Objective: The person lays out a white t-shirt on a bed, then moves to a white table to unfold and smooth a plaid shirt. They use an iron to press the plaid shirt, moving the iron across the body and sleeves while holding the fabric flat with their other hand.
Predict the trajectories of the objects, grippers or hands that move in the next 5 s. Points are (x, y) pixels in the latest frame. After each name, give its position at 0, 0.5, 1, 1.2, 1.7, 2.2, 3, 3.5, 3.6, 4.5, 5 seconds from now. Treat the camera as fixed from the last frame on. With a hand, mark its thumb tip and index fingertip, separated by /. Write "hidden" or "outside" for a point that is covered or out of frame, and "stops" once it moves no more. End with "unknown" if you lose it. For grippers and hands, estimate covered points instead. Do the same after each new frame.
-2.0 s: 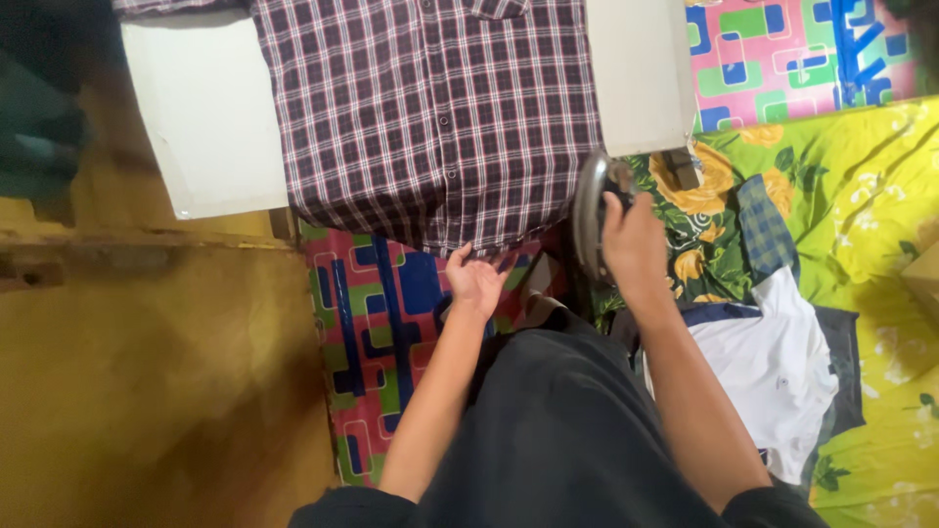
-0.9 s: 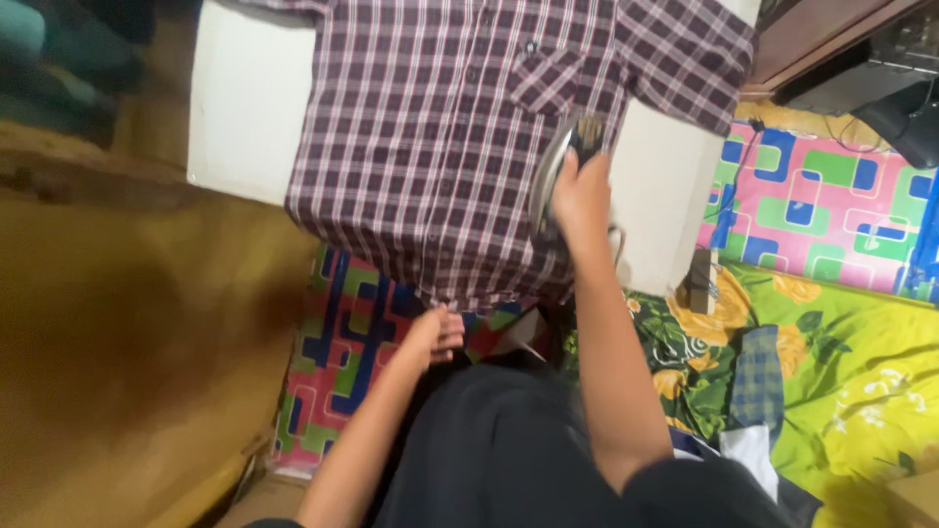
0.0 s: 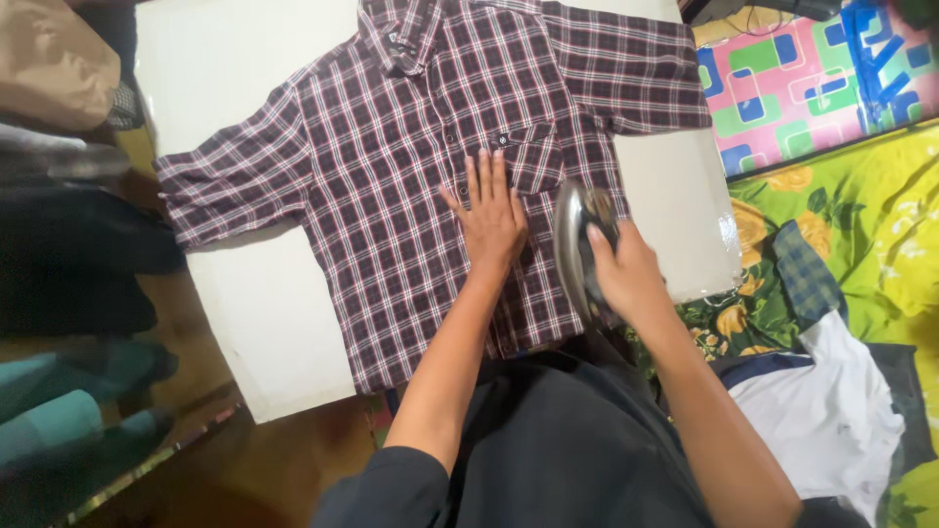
black and silver iron: (584, 249) (534, 83) (527, 59) (521, 49) (509, 150) (479, 57) (541, 195) (592, 219) (603, 247) (607, 300) (599, 376)
left hand: (511, 193)/(496, 155) (497, 197)/(477, 158) (500, 193)/(481, 154) (499, 187)/(478, 150) (475, 193)/(447, 161) (461, 234)/(426, 208) (483, 237)/(428, 210) (485, 239)/(433, 211) (484, 249)/(432, 221) (481, 367)/(450, 341) (369, 394)/(347, 389)
right hand: (596, 230)/(610, 237) (532, 48)/(554, 53) (519, 19)/(539, 19) (510, 4)/(532, 4) (501, 122)/(524, 123) (472, 14)/(497, 14) (547, 180)/(569, 177) (595, 199)/(617, 200) (605, 229)/(625, 225) (604, 281)/(621, 270) (593, 343)/(609, 353)

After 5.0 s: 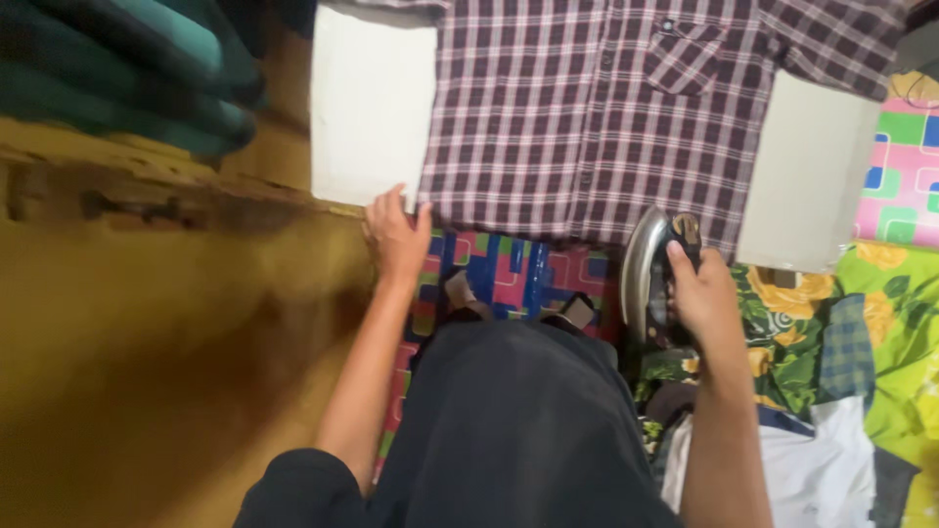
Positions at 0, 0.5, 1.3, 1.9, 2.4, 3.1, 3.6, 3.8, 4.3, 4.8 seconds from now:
black and silver iron: (657, 276) (461, 147) (442, 183) (472, 226) (839, 285) (667, 186) (554, 121) (513, 97) outside outside
purple plaid shirt: (602, 95) (608, 110) (608, 124) (596, 139) (594, 130) (581, 137) (608, 58) stops
left hand: (426, 205)/(409, 190) (409, 188)/(401, 190) (424, 242)/(422, 246) (420, 247)/(420, 262) (658, 245)/(700, 224) (734, 259)/(757, 242) (480, 171)/(480, 158) (410, 136)/(401, 117) (385, 22)/outside (384, 16)/outside
right hand: (670, 237)/(677, 259) (466, 124)/(487, 134) (445, 162)/(469, 168) (479, 207)/(498, 210) (899, 298)/(875, 312) unknown

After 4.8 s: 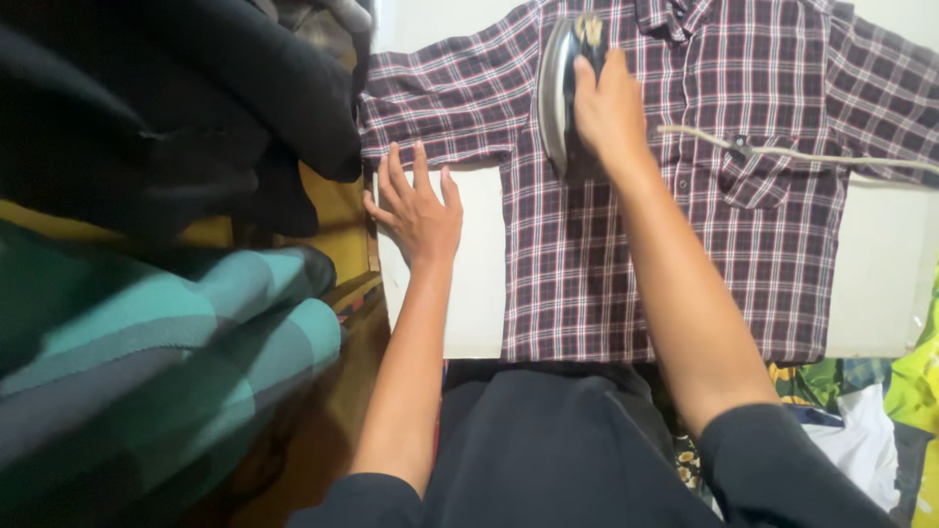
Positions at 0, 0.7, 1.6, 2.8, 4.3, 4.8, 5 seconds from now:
black and silver iron: (572, 95) (607, 56) (582, 57) (541, 208) (594, 235) (633, 269) (638, 210)
right hand: (582, 63)/(603, 63) (622, 14)/(642, 27) (589, 20)/(609, 20) (547, 190)/(564, 195) (602, 220)/(621, 220) (647, 248)/(664, 252) (651, 191)/(673, 193)

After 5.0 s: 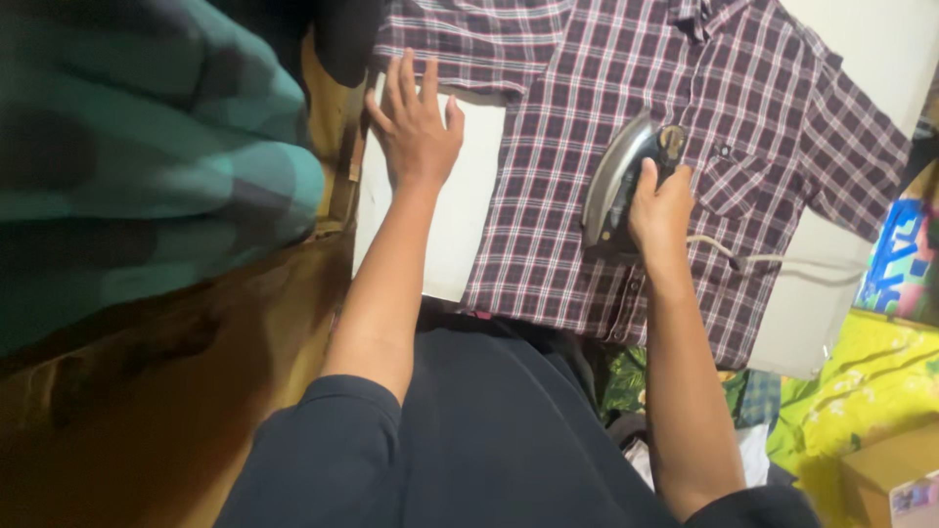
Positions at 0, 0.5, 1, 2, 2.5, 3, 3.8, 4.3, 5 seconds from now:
black and silver iron: (628, 183) (648, 95) (642, 68) (610, 134) (633, 130) (645, 73) (577, 124) (584, 106) (916, 332)
purple plaid shirt: (660, 154) (660, 154) (660, 154) (660, 154) (660, 154) (651, 151) (657, 150) (668, 158) (704, 188)
left hand: (450, 103)/(427, 59) (450, 101)/(430, 58) (447, 98)/(417, 60) (443, 96)/(400, 40) (436, 95)/(395, 44) (393, 44)/(359, 71) (295, 50)/(303, 40) (366, 100)/(379, 82) (661, 251)/(703, 227)
right hand: (646, 165)/(663, 175) (669, 66)/(684, 82) (658, 34)/(676, 36) (626, 108)/(643, 121) (651, 98)/(668, 105) (665, 37)/(684, 48) (592, 95)/(609, 104) (596, 79)/(615, 90) outside

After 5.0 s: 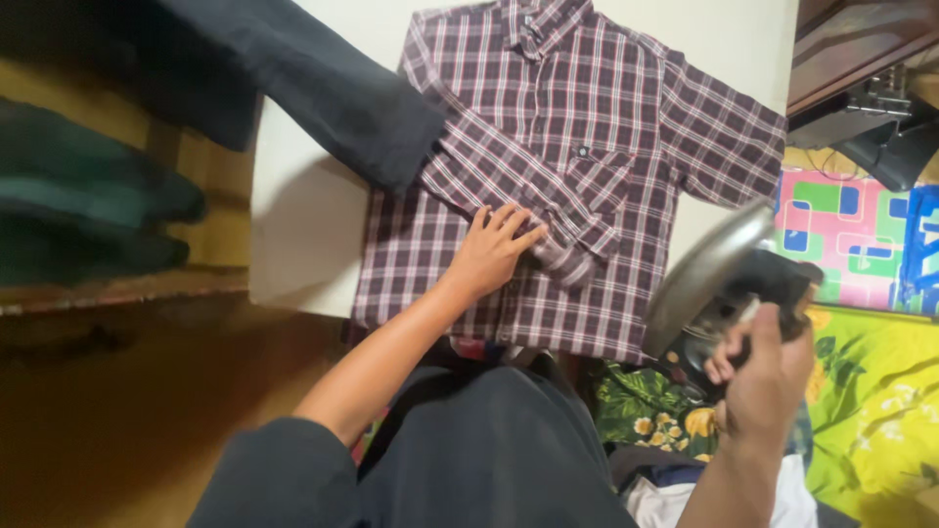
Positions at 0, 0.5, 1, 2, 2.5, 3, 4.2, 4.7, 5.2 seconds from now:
black and silver iron: (726, 290) (797, 303) (665, 268) (437, 123) (425, 105) (442, 127) (432, 123) (469, 161) (516, 202)
purple plaid shirt: (528, 183) (549, 206) (561, 193) (494, 127) (510, 137) (517, 151) (531, 180) stops
dark long-sleeved jacket: (279, 66) (279, 66) (331, 134) (117, 13) (117, 13) (117, 13) (161, 56) (199, 77) (199, 77)
left hand: (515, 248)/(543, 220) (573, 287)/(591, 273) (432, 189)/(435, 162) (373, 120)/(366, 130) (375, 125)/(370, 133) (373, 128)/(366, 138) (387, 118)/(378, 106) (425, 83)/(427, 46) (423, 81)/(423, 42)
right hand: (766, 307)/(763, 317) (848, 322)/(838, 333) (677, 269)/(681, 265) (434, 107)/(461, 114) (426, 83)/(453, 89) (441, 101)/(469, 110) (432, 107)/(461, 120) (465, 150)/(492, 165) (508, 198)/(535, 209)

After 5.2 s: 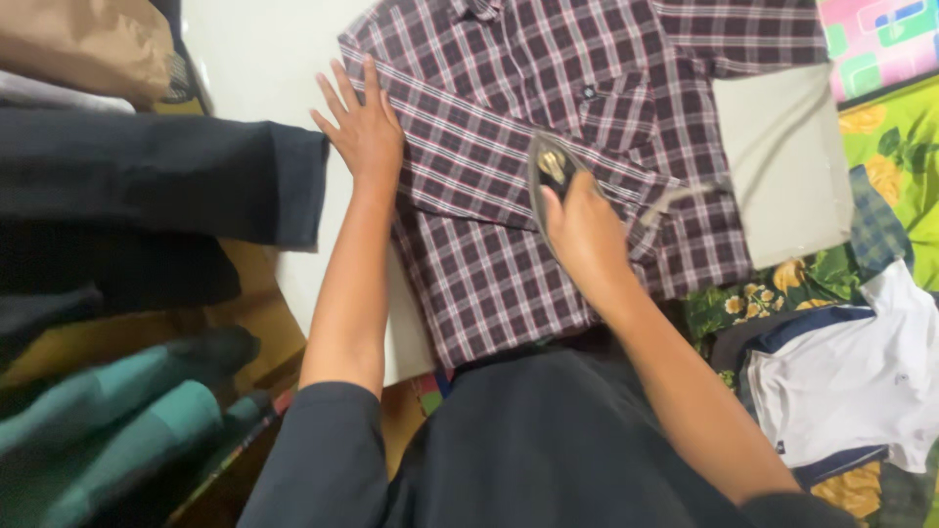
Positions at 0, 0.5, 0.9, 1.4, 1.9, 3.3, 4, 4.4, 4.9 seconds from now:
black and silver iron: (555, 188) (655, 227) (760, 274) (687, 202) (721, 218) (415, 131) (413, 162) (486, 175) (592, 189)
left hand: (385, 100)/(365, 59) (474, 131)/(452, 97) (589, 190)/(552, 158) (585, 287)/(564, 259) (655, 291)/(657, 268) (368, 188)/(355, 169) (377, 187)/(361, 157) (381, 186)/(369, 153) (454, 127)/(415, 95)
right hand: (545, 189)/(577, 184) (653, 218)/(681, 217) (754, 248)/(768, 245) (682, 190)/(698, 171) (717, 191)/(728, 184) (404, 104)/(434, 98) (398, 132)/(429, 123) (477, 165)/(508, 161) (585, 189)/(615, 189)

